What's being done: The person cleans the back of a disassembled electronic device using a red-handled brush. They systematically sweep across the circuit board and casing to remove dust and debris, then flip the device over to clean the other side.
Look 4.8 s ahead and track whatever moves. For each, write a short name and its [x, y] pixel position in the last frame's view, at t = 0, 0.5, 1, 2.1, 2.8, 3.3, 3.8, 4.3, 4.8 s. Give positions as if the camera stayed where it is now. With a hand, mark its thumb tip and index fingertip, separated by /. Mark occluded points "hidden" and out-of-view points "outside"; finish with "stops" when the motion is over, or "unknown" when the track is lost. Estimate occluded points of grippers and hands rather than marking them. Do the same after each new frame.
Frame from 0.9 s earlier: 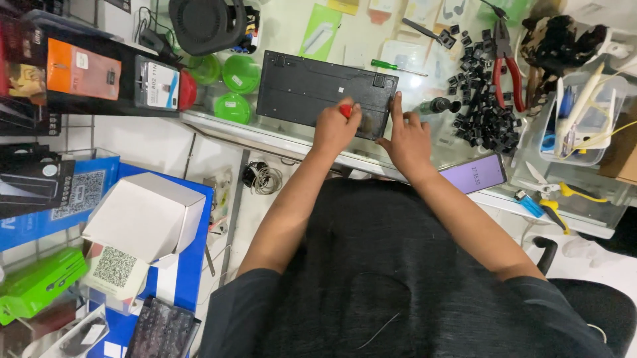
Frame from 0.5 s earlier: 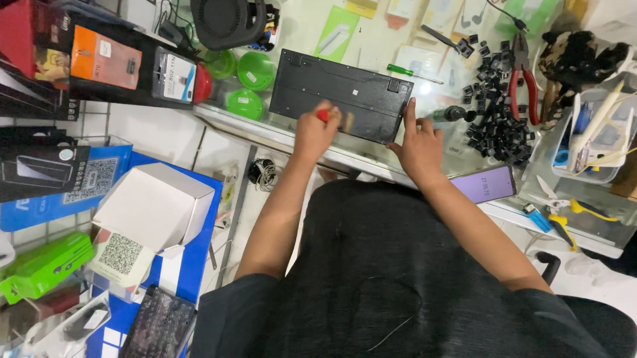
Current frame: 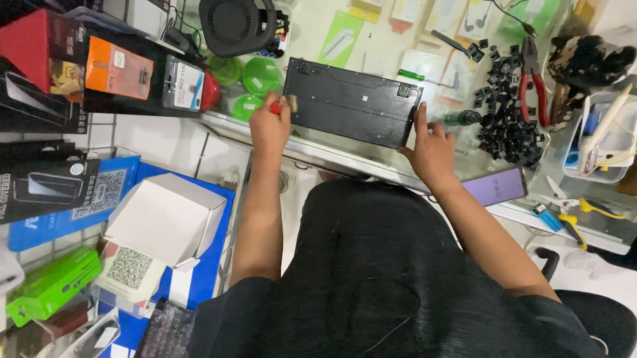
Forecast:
black keyboard casing: [351, 102] [351, 102] [351, 102] [351, 102] [351, 102] [351, 102] [351, 102] [349, 120] [354, 122]
red-handled brush: [280, 106] [359, 130] [394, 122] [408, 112] [394, 137] [322, 126] [272, 103] [281, 102] [264, 133]
left hand: [284, 100]/[281, 106] [374, 137]/[368, 135] [399, 123]/[396, 119] [416, 113]/[418, 104] [399, 143]/[398, 136] [328, 129]/[320, 127] [274, 102]/[275, 102] [287, 102]/[283, 101] [271, 122]/[275, 118]
right hand: [400, 152]/[424, 105] [399, 152]/[423, 105] [399, 152]/[425, 104] [397, 151]/[428, 103] [399, 151]/[427, 104] [399, 150]/[426, 104] [401, 134]/[426, 108] [413, 127]/[423, 120] [437, 159]/[434, 134]

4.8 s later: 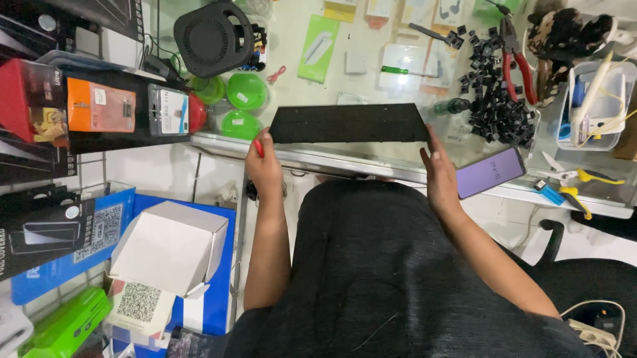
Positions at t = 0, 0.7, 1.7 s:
small dark green spray bottle: [453, 105] [453, 105] [416, 102]
left hand: [265, 136]/[268, 131] [268, 142]/[267, 128] [270, 151]/[274, 138]
right hand: [436, 151]/[429, 126] [439, 114]/[473, 91] [410, 111]/[415, 90]

